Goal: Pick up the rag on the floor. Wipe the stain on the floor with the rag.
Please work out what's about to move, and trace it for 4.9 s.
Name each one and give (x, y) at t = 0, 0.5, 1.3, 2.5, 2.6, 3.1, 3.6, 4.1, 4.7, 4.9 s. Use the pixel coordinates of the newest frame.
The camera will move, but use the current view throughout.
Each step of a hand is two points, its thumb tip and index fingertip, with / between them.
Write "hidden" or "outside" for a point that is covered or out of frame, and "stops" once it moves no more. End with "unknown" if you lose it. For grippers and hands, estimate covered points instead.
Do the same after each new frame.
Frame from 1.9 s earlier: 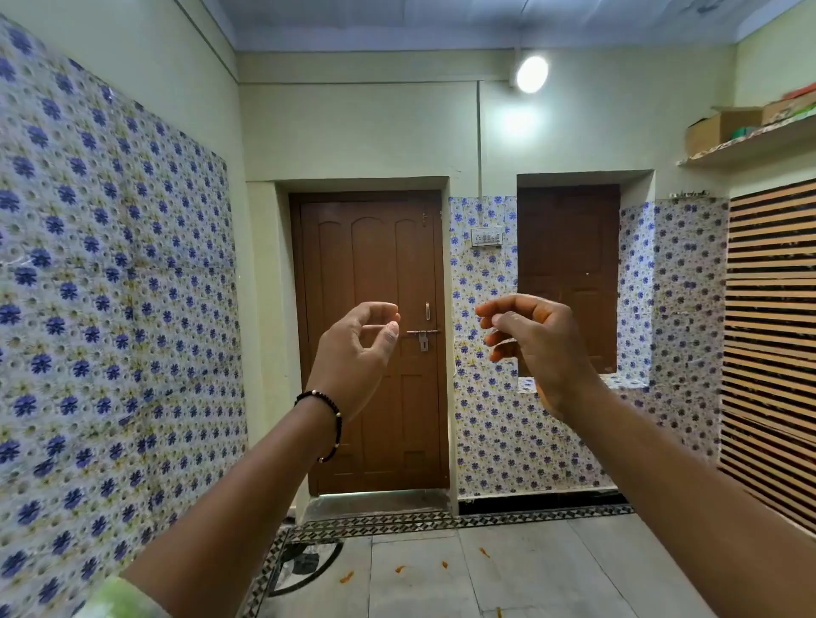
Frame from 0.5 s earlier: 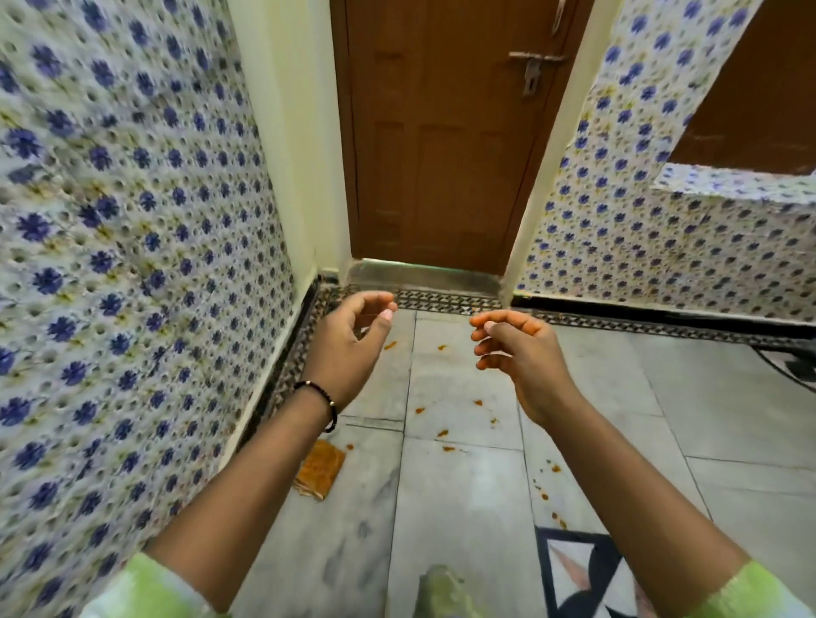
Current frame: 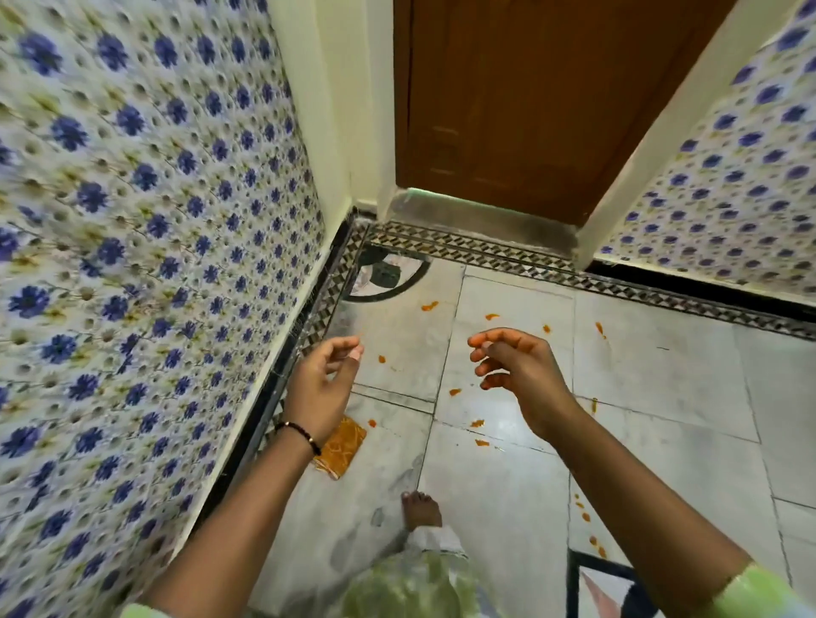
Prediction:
folded orange rag: (338, 447) (338, 447) (346, 448) (394, 436) (409, 428) (406, 439) (405, 434) (426, 418) (405, 395) (415, 417)
left hand: (360, 351)/(364, 340) (342, 408)/(344, 403) (349, 426)/(335, 431) (349, 427)/(340, 410) (349, 427)/(340, 411) (350, 427)/(340, 411) (360, 415)/(345, 403) (386, 417)/(378, 399) (377, 405)/(373, 384) (374, 401)/(369, 380)
right hand: (487, 346)/(469, 346) (404, 406)/(396, 407) (409, 405)/(405, 404) (388, 452)/(375, 430) (399, 439)/(391, 417) (402, 454)/(389, 432) (396, 448)/(384, 428) (411, 425)/(407, 402) (395, 404)/(385, 393) (411, 430)/(393, 420)

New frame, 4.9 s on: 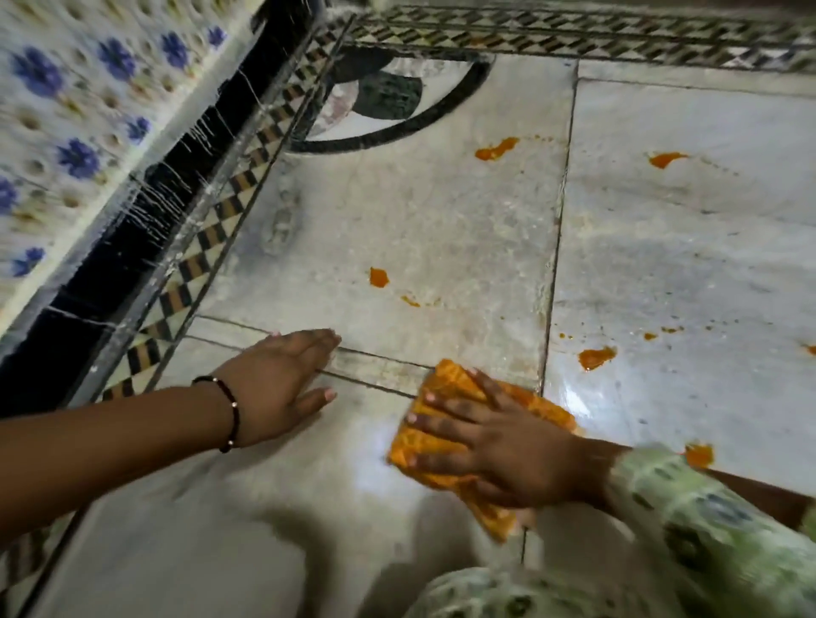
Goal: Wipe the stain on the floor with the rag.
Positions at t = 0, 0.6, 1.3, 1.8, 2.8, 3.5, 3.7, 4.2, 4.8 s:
folded orange rag: (481, 442) (452, 406) (462, 291) (457, 289) (481, 395) (591, 492) (577, 467) (658, 511) (732, 519)
left hand: (340, 398)/(338, 332) (360, 357)/(342, 302) (362, 359)/(312, 302) (365, 357)/(312, 305) (365, 359)/(313, 300) (444, 399)/(434, 337) (500, 391)/(503, 330) (516, 399)/(504, 328) (517, 398)/(505, 326)
right hand: (469, 483)/(412, 452) (429, 427)/(404, 364) (430, 272)/(435, 232) (418, 287)/(410, 241) (438, 405)/(430, 342) (536, 468)/(548, 392) (512, 443)/(537, 378) (610, 447)/(660, 406) (689, 450)/(742, 414)

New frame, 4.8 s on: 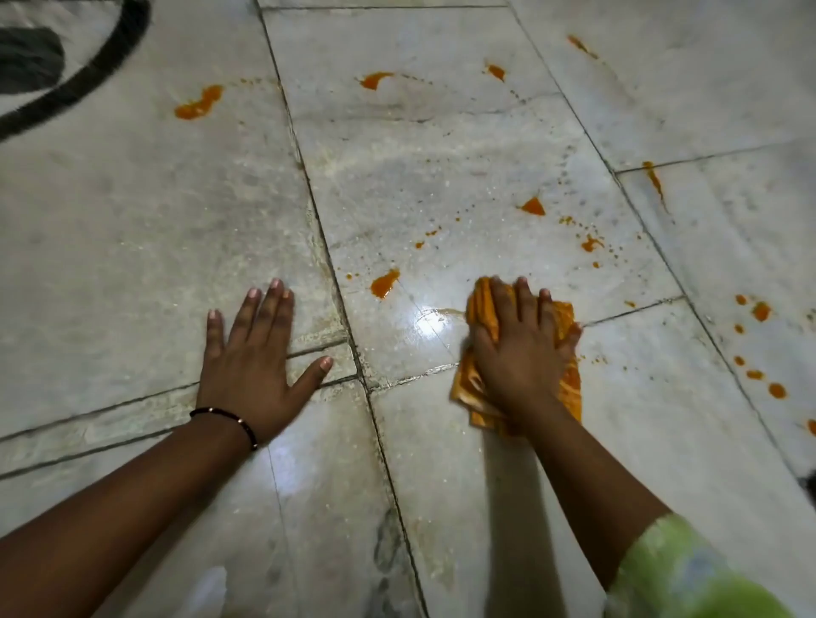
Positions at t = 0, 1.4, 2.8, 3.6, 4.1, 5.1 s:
folded orange rag: (519, 357) (468, 349) (499, 366) (624, 385) (631, 365) (652, 326)
left hand: (327, 354)/(288, 290) (325, 352)/(257, 288) (331, 352)/(255, 294) (511, 356)/(471, 301) stops
right hand: (476, 322)/(498, 275) (420, 334)/(407, 285) (465, 380)/(423, 324) (576, 397)/(560, 339) (579, 366)/(565, 314) (605, 310)/(594, 267)

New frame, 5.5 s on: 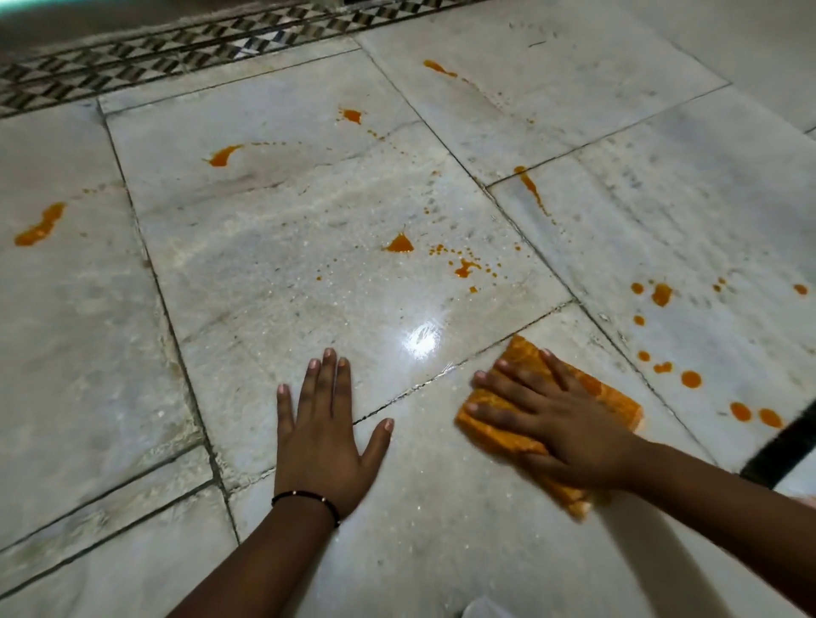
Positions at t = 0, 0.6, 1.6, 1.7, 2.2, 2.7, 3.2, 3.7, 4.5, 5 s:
folded orange rag: (549, 423) (504, 410) (688, 411) (657, 408) (735, 409) (765, 421) (780, 457) (707, 445) (731, 373) (689, 386)
left hand: (384, 415)/(341, 360) (382, 418)/(340, 363) (540, 421)/(516, 369) (540, 417)/(516, 368) (541, 421)/(517, 369) (548, 415)/(516, 369) (551, 416)/(519, 371) (570, 407)/(550, 355) (604, 377)/(579, 327) (603, 377)/(576, 327)
right hand: (509, 447)/(473, 398) (455, 435)/(425, 378) (627, 376)/(627, 330) (597, 390)/(589, 339) (685, 365)/(685, 324) (719, 373)/(724, 333) (715, 440)/(715, 380) (653, 446)/(662, 387) (678, 353)/(681, 310) (633, 374)/(632, 324)

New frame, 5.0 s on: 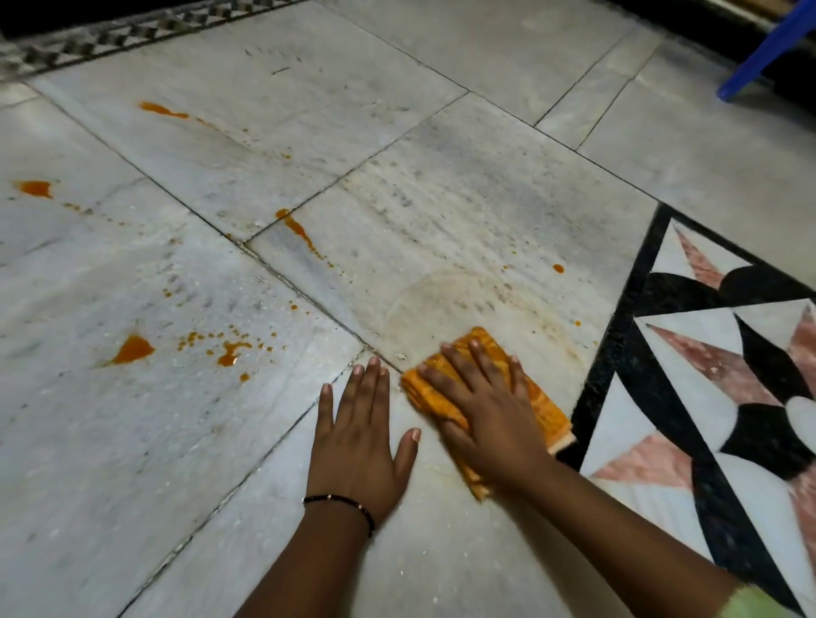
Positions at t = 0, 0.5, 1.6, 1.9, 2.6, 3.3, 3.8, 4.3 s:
folded orange rag: (485, 408) (538, 418) (577, 330) (571, 360) (569, 317) (546, 331) (464, 354) (374, 384)
left hand: (410, 426)/(377, 376) (413, 421)/(376, 381) (416, 391)/(393, 338) (415, 387)/(393, 332) (415, 385)/(392, 332) (417, 387)/(393, 333) (295, 428)/(254, 363) (153, 571)/(166, 437)
right hand: (436, 413)/(423, 359) (485, 414)/(477, 360) (535, 300)/(577, 275) (538, 377)/(534, 313) (535, 318)/(562, 268) (515, 338)/(522, 282) (435, 382)/(413, 321) (347, 427)/(324, 347)

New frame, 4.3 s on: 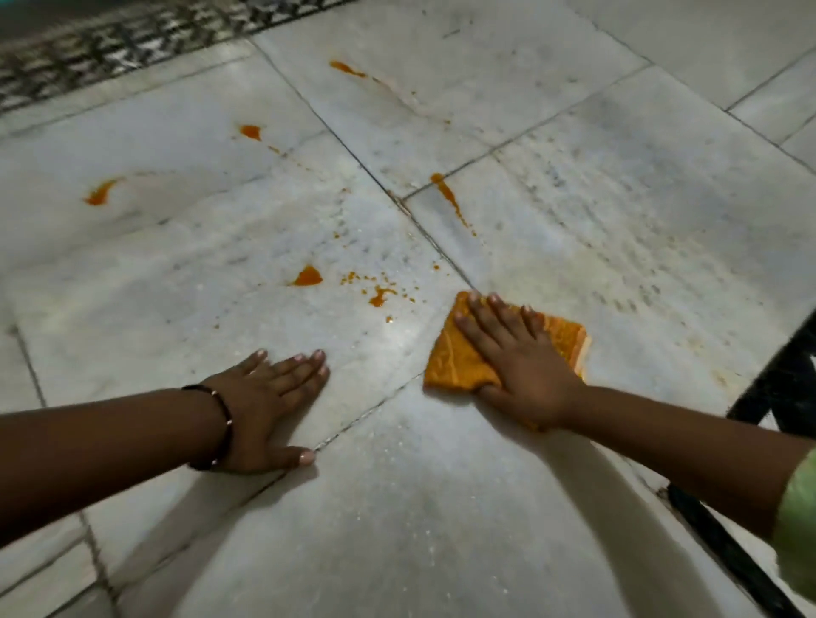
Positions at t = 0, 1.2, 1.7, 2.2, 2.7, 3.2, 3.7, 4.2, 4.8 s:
folded orange rag: (504, 356) (442, 351) (403, 341) (343, 331) (284, 319) (263, 305) (302, 297) (393, 310) (472, 239)
left hand: (321, 450)/(332, 354) (279, 455)/(284, 385) (280, 452)/(283, 381) (276, 451)/(263, 370) (168, 435)/(116, 370) (166, 432)/(116, 371) (166, 432)/(114, 371) (163, 415)/(123, 344) (323, 330)/(321, 264)
right hand: (473, 387)/(462, 311) (398, 333)/(430, 288) (365, 348)/(377, 295) (309, 337)/(307, 294) (240, 337)/(241, 289) (206, 326)/(209, 269) (242, 294)/(255, 248) (341, 289)/(360, 254) (423, 213)/(451, 187)

